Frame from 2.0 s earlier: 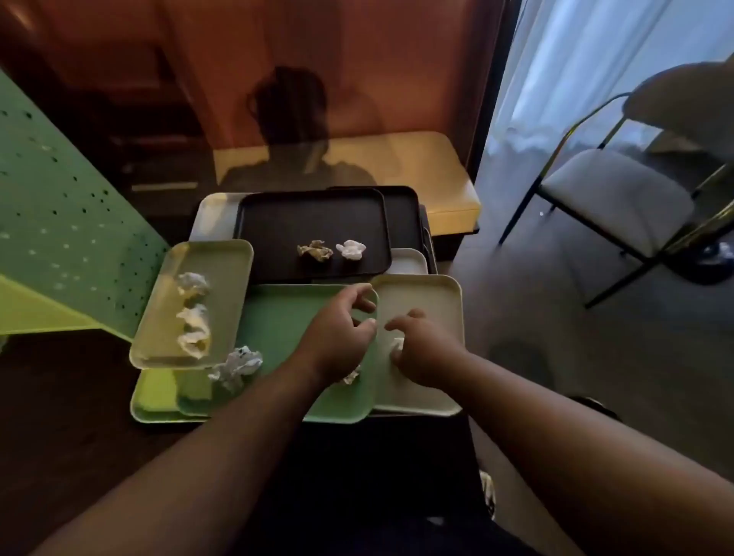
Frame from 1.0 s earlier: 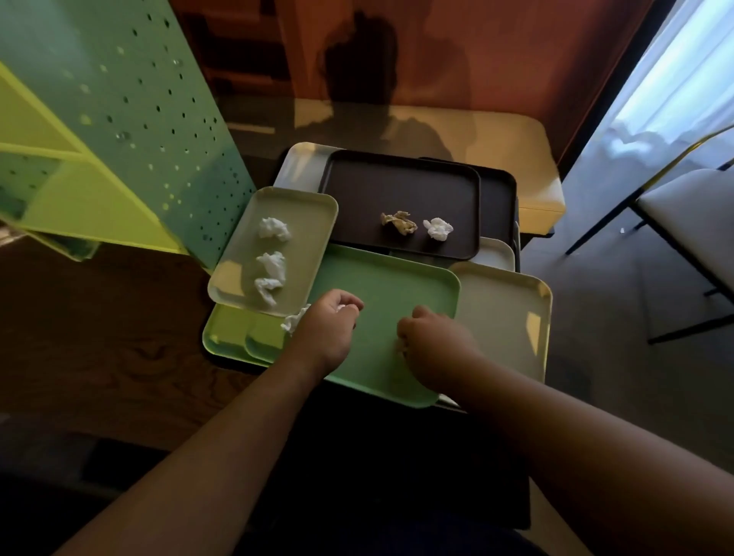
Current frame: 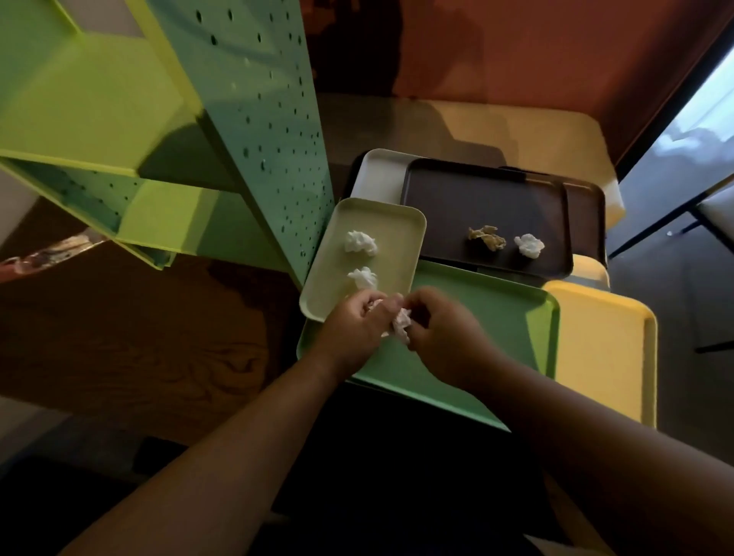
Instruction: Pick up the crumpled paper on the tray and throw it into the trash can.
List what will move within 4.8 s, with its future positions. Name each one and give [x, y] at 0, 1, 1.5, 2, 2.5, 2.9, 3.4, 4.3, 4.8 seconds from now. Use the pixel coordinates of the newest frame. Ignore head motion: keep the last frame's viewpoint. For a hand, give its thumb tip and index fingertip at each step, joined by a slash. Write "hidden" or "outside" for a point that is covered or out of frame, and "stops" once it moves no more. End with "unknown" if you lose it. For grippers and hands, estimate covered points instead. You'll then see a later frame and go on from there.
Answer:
large crumpled white paper wad: [400, 323] [322, 309] [346, 276] [465, 265] [532, 271] [599, 278] outside outside [723, 528]
crumpled white paper: [529, 245] [529, 245] [529, 245] [524, 251] [563, 236] [631, 242] hidden hidden hidden
left hand: [398, 297]/[396, 309] [333, 277]/[335, 282] [359, 229]/[369, 254] [473, 246]/[474, 236] [513, 251]/[487, 244] [623, 248]/[623, 258] outside outside [726, 520]/[733, 535]
right hand: [401, 325]/[401, 320] [358, 265]/[344, 245] [369, 249]/[362, 255] [530, 255]/[528, 243] [567, 235]/[565, 232] [633, 244]/[629, 250] outside outside [723, 515]/[697, 512]

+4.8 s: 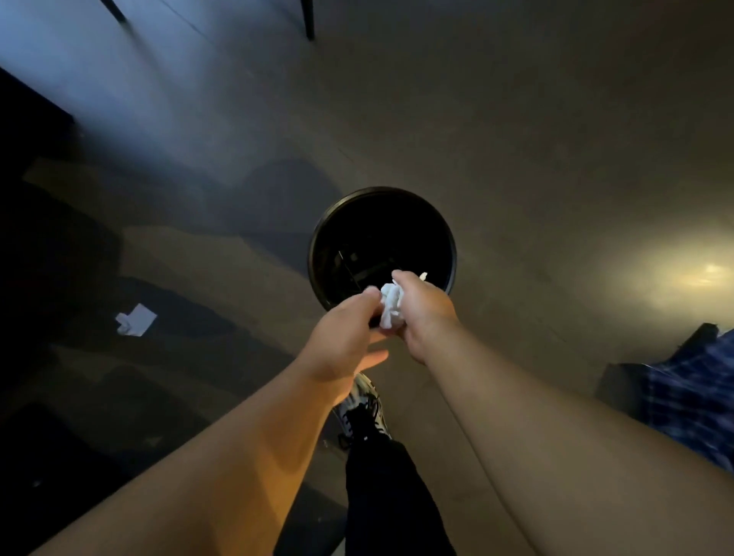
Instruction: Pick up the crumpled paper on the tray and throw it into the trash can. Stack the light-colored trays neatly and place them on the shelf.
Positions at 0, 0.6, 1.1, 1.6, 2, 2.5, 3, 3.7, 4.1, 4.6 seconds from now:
large crumpled white paper wad: [391, 303] [393, 264] hidden hidden hidden hidden hidden hidden hidden hidden
left hand: [379, 295]/[401, 303] [349, 261]/[354, 260] [120, 62]/[213, 107] unknown
right hand: [391, 267]/[385, 283] [435, 249]/[420, 271] [320, 109]/[259, 153] unknown

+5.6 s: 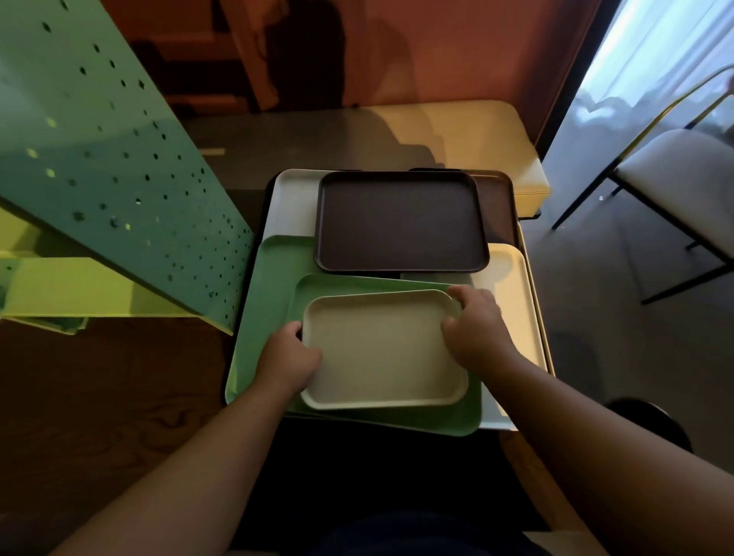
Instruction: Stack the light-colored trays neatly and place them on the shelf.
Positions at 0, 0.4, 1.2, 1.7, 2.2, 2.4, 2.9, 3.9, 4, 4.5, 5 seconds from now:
small beige tray: [384, 350] [381, 354] [403, 222] [402, 219] [440, 241] [455, 245] [453, 304] [464, 341] [465, 341] [464, 259] [455, 246]
green tray: [384, 355] [380, 359] [403, 222] [401, 220] [428, 242] [444, 247] [462, 297] [474, 329] [476, 330] [473, 249] [462, 236]
dark brown tray: [400, 222] [400, 222] hidden hidden hidden [423, 310] [394, 361] hidden hidden hidden hidden
left hand: [315, 354]/[314, 336] [310, 349]/[280, 330] [340, 221]/[313, 217] [351, 218]/[322, 218] [331, 220]/[337, 225] [381, 245]/[387, 248] [420, 311]/[411, 300] [431, 340]/[413, 326] [429, 337]/[412, 327] [436, 253]/[415, 252] [429, 247]/[403, 234]
right hand: [448, 319]/[447, 290] [449, 333]/[477, 310] [471, 212]/[477, 189] [466, 205]/[474, 182] [503, 244]/[506, 249] [521, 260]/[518, 262] [539, 297]/[523, 307] [518, 343]/[544, 336] [516, 341]/[543, 335] [514, 257]/[527, 261] [504, 251]/[518, 250]

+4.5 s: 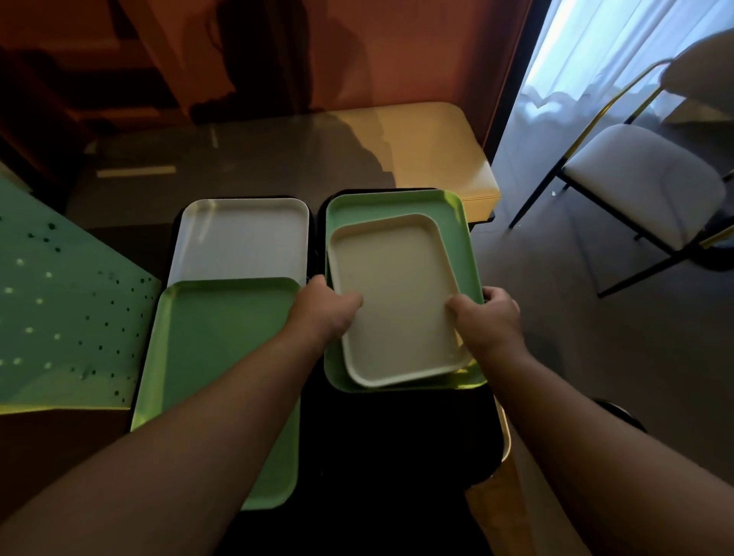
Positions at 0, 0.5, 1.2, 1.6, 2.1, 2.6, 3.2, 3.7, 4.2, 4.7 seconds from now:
small beige tray: [397, 298] [391, 279] [297, 356] [232, 431] [251, 404] [276, 403] [256, 373] [267, 373] [312, 340] [320, 338]
green tray: [404, 290] [396, 271] [301, 348] [233, 419] [248, 398] [272, 402] [245, 369] [259, 370] [298, 337] [304, 341]
green tray: [220, 384] [220, 384] [220, 384] [220, 384] [171, 380] [173, 394] [144, 351] hidden hidden hidden
white tray: [241, 242] [241, 242] [241, 242] [241, 242] [241, 242] [241, 242] [241, 242] [241, 242] [216, 281] [229, 283]
left hand: [361, 298]/[342, 293] [359, 285]/[333, 268] [245, 352]/[233, 353] [152, 432]/[163, 416] [144, 449]/[134, 443] [107, 462]/[121, 446] [98, 437]/[115, 409] [172, 408]/[189, 378] [182, 381]/[152, 357] [171, 371]/[161, 366]
right hand: [450, 295]/[468, 293] [443, 282]/[461, 276] [340, 357]/[365, 341] [275, 434]/[293, 397] [275, 429]/[309, 386] [301, 427]/[324, 391] [296, 404]/[327, 355] [310, 406]/[328, 351] [342, 382]/[345, 345] [347, 375]/[353, 350]

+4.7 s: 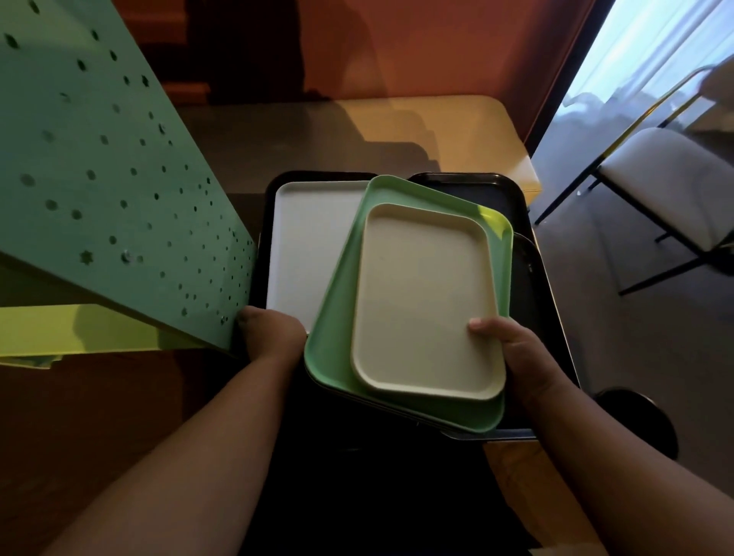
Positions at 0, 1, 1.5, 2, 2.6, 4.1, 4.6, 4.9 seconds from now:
small beige tray: [428, 300] [514, 250] [692, 75] hidden hidden hidden hidden hidden
small beige tray: hidden [510, 355] [691, 227] hidden hidden hidden hidden hidden
green tray: [413, 303] [498, 277] outside hidden hidden hidden hidden hidden
dark brown tray: hidden [477, 398] [706, 314] hidden hidden hidden hidden hidden
white tray: hidden [476, 407] [698, 328] hidden hidden hidden hidden hidden
dark brown tray: hidden [475, 414] [691, 339] hidden hidden hidden hidden hidden
green tray: hidden [473, 419] [643, 328] hidden hidden hidden hidden hidden
white tray: [315, 252] [461, 416] [591, 311] hidden hidden hidden hidden hidden
left hand: [279, 327]/[265, 323] [343, 285]/[405, 305] [556, 151]/[559, 207] unknown
right hand: [466, 331]/[451, 315] [576, 293]/[538, 276] outside unknown

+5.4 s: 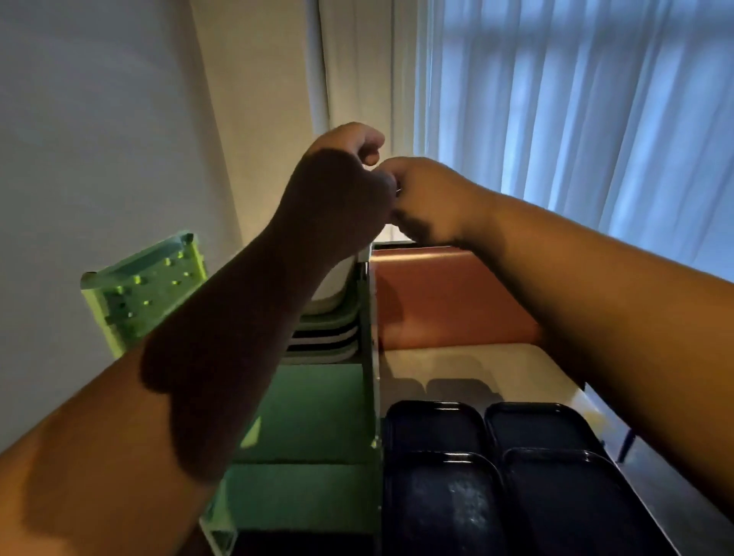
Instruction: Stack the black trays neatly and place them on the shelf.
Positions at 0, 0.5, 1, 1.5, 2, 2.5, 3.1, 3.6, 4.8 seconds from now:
black tray: [579, 510] [579, 510] outside [606, 554] [567, 479] [565, 476] [511, 505] outside [455, 475]
black tray: [541, 428] [541, 428] [541, 428] [541, 428] [536, 414] [532, 400] outside hidden hidden
black tray: [436, 428] [436, 428] [436, 428] [436, 428] [436, 428] [436, 428] [436, 428] [436, 428] [439, 401]
left hand: [372, 170]/[374, 129] [561, 338]/[545, 310] [555, 504]/[517, 481] [564, 534]/[533, 503] [532, 485]/[513, 462] [541, 498]/[525, 474] [447, 521]/[430, 520] outside [441, 534]/[392, 504]
right hand: [376, 213]/[367, 206] [586, 350]/[568, 331] [632, 512]/[628, 477] [661, 526]/[660, 526] [613, 469]/[610, 465] [614, 462]/[614, 476] [574, 480]/[567, 485] [523, 550]/outside [511, 464]/[512, 472]

